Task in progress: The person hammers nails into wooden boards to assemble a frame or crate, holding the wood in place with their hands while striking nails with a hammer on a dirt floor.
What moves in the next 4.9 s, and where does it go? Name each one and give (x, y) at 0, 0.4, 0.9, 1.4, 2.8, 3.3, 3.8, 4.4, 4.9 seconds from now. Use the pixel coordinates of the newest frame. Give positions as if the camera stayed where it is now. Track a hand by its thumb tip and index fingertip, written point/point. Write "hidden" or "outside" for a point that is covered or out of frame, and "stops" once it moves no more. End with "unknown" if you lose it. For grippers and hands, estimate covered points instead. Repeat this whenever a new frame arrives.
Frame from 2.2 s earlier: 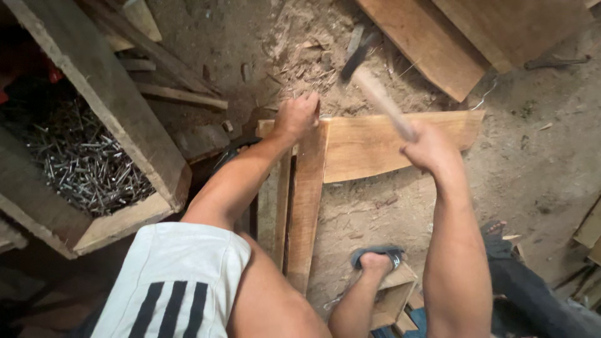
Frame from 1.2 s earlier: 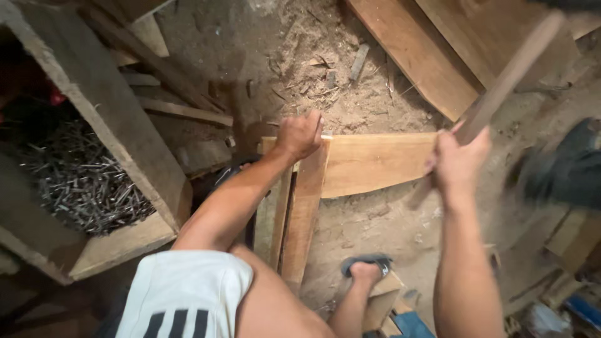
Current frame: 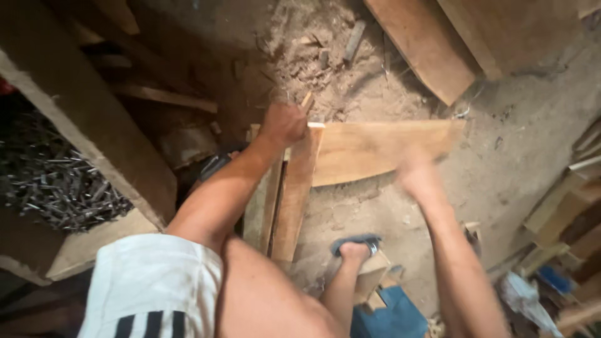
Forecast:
hammer with wooden handle: (511, 105) (507, 103) (517, 111) (365, 225) (284, 224) (279, 224) (281, 223) (319, 225) (301, 220)
handful of metal nails: hidden hidden hidden hidden (291, 159) (289, 171) (311, 153) hidden hidden
left hand: (300, 127)/(297, 125) (300, 125)/(297, 125) (296, 125)/(293, 126) (302, 102)/(297, 101) (292, 166)/(301, 162) (299, 162)/(302, 163) (319, 167)/(320, 163) (312, 159)/(324, 159) (310, 155)/(313, 148)
right hand: (405, 162)/(408, 154) (426, 153)/(430, 138) (473, 131)/(487, 116) (333, 231)/(343, 238) (256, 240)/(261, 240) (254, 238)/(259, 238) (255, 237)/(259, 237) (295, 247)/(294, 251) (284, 237)/(285, 242)

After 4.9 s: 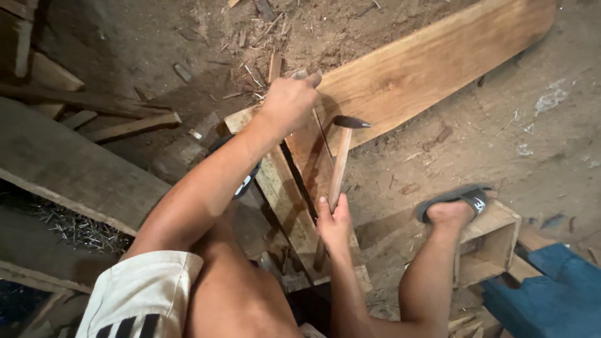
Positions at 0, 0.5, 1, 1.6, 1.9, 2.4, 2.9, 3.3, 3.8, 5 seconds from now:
hammer with wooden handle: (338, 175) (343, 174) (345, 163) (346, 168) (358, 175) (364, 167) (376, 167) (332, 175) (343, 178) (333, 176)
left hand: (308, 103)/(310, 94) (325, 108)/(332, 102) (322, 108)/(327, 101) (308, 99)/(302, 97) (306, 88)/(299, 84) (307, 86)/(294, 75) (304, 81)/(299, 76) (301, 84)/(297, 82) (301, 92)/(297, 93) (298, 85)/(297, 84)
right hand: (323, 198)/(328, 203) (330, 197)/(328, 195) (334, 191)/(335, 192) (343, 195)/(342, 202) (353, 199)/(353, 201) (350, 195)/(351, 192) (356, 202)/(355, 209) (319, 189)/(324, 190) (328, 200)/(329, 209) (318, 193)/(320, 197)

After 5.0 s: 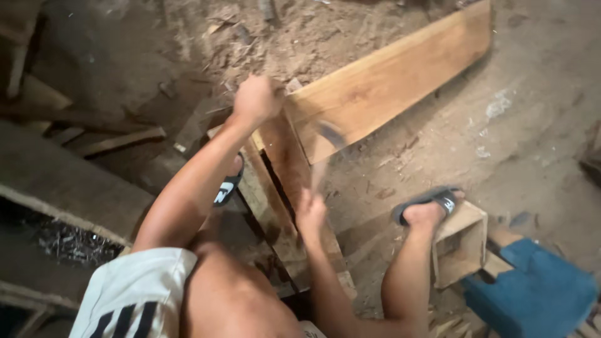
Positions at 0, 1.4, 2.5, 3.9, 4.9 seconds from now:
hammer with wooden handle: (317, 178) (308, 130) (325, 166) (371, 178) (367, 186)
left hand: (281, 94)/(280, 94) (287, 141)/(286, 134) (306, 164)/(308, 159) (294, 74)/(293, 68) (278, 69)/(277, 65)
right hand: (304, 194)/(307, 199) (271, 142)/(271, 148) (316, 177)/(309, 186) (343, 195)/(329, 197) (326, 177)/(319, 178)

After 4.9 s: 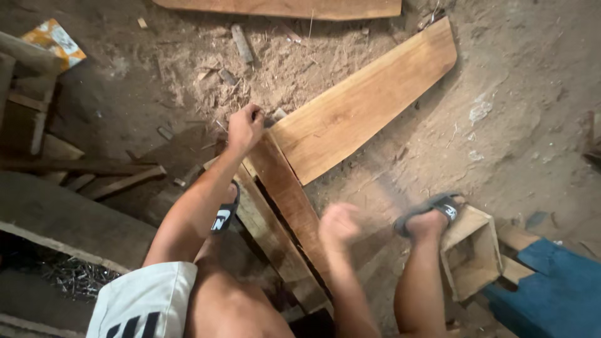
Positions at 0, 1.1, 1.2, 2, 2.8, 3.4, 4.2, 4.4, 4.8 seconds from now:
hammer with wooden handle: (371, 207) (312, 244) (313, 232) (347, 190) (346, 160) (371, 154) (392, 173) (364, 171) (333, 163)
handful of metal nails: (255, 115) (75, 243) (123, 210) (327, 103) (327, 104) hidden hidden hidden hidden
left hand: (262, 114)/(261, 111) (97, 209)/(109, 202) (136, 182)/(144, 186) (331, 105)/(334, 101) (331, 106)/(333, 103) (287, 96)/(281, 94) (283, 105)/(280, 97) (283, 101)/(280, 88) (284, 108)/(282, 103)
right hand: (328, 205)/(322, 208) (307, 235)/(304, 246) (308, 227)/(305, 237) (334, 201)/(332, 211) (342, 176)/(339, 182) (353, 178)/(346, 183) (369, 185)/(352, 189) (355, 186)/(346, 194) (343, 179)/(350, 181)

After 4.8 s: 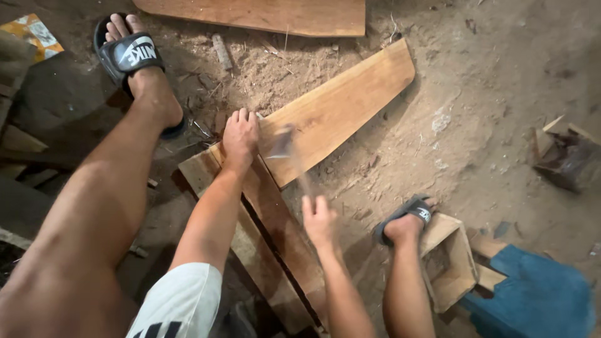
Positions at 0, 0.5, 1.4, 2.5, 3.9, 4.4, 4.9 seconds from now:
hammer with wooden handle: (301, 178) (296, 175) (331, 131) (339, 192) (341, 162) (319, 167) (321, 202)
left hand: (254, 124)/(252, 119) (243, 112)/(242, 114) (249, 111)/(249, 117) (254, 109)/(253, 115) (256, 116)/(252, 122) stops
right hand: (311, 194)/(318, 196) (300, 195)/(315, 198) (344, 129)/(350, 126) (362, 184)/(360, 181) (346, 183)/(340, 184) (326, 172)/(319, 189) (319, 223)/(317, 230)

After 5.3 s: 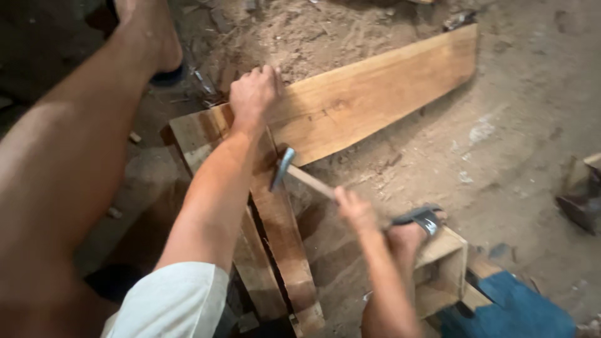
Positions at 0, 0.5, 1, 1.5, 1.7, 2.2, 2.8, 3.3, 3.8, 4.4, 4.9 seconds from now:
hammer with wooden handle: (321, 188) (354, 156) (395, 140) (442, 176) (351, 162) (351, 188) (371, 173) (342, 173) (376, 202) (411, 192) (409, 212)
left hand: (278, 68)/(268, 78) (282, 76)/(271, 80) (278, 68)/(268, 76) (282, 71)/(273, 79) (282, 71)/(274, 78) (283, 67)/(274, 72) (281, 68)/(270, 75) (278, 63)/(269, 71) (279, 72)/(269, 82) (267, 65)/(263, 67) (270, 65)/(262, 75)
right hand: (342, 200)/(340, 188) (371, 180)/(369, 169) (371, 176)/(371, 166) (403, 191)/(391, 191) (351, 181)/(359, 183) (336, 190)/(349, 185) (348, 184)/(351, 196) (329, 183)/(339, 189) (333, 182)/(334, 190) (347, 181)/(347, 191) (349, 181)/(343, 188)

